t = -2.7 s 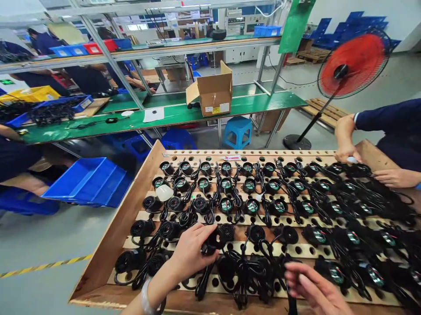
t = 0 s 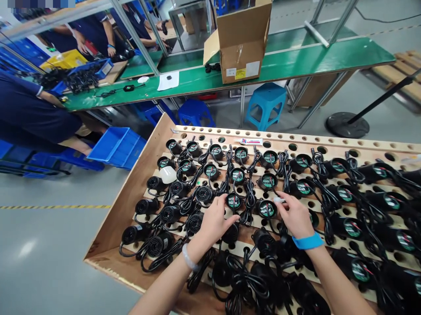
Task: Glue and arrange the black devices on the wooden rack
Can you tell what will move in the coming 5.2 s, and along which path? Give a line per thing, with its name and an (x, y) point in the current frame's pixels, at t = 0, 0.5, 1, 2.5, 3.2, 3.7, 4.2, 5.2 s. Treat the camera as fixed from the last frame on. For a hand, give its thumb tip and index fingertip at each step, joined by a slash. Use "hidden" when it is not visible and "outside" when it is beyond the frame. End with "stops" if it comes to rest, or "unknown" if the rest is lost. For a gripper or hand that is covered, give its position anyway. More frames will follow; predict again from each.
small white glue tube: (279, 200) (285, 200) (287, 207) (261, 198) (253, 203) (251, 204) (254, 202) (250, 199)
left hand: (234, 215)/(227, 196) (234, 210)/(235, 194) (233, 211)/(232, 189) (229, 210)/(229, 211) (230, 209)/(232, 204) (230, 209)/(232, 204) (230, 209)/(231, 207) (231, 216)/(232, 218)
right hand: (277, 201)/(275, 194) (282, 201)/(284, 201) (290, 206)/(283, 202) (267, 195)/(264, 190) (247, 203)/(251, 196) (246, 203)/(249, 198) (249, 202)/(253, 197) (245, 198)/(247, 198)

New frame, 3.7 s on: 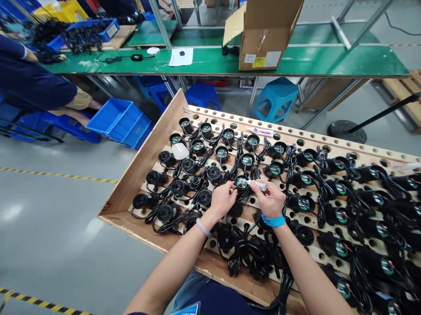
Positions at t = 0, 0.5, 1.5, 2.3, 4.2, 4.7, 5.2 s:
small white glue tube: (259, 185) (261, 184) (258, 181) (260, 180) (283, 201) stops
left hand: (234, 190)/(236, 186) (234, 190)/(236, 189) (235, 196)/(236, 197) (235, 195)/(235, 199) (159, 186)/(164, 187) (182, 191)/(184, 191) (192, 188)/(193, 191)

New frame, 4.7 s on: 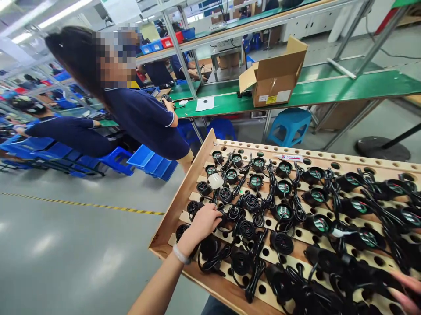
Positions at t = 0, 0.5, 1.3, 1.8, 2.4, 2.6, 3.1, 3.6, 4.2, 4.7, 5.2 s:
round black cap: hidden hidden hidden (304, 225) (290, 214) (287, 213) (282, 211) (282, 212) (278, 214) (274, 211) (279, 214)
black cylindrical device with cord: (283, 212) (283, 212) (283, 212) (283, 212) (283, 212) (283, 212) (281, 212) (281, 213) (278, 216) (274, 213) (279, 216)
left hand: (220, 220)/(222, 220) (229, 217)/(230, 220) (234, 215)/(233, 221) (276, 224)/(275, 230) (274, 213)/(272, 221) (271, 213)/(271, 219) (272, 214)/(271, 220) (272, 215)/(272, 221) (279, 216)/(277, 215) stops

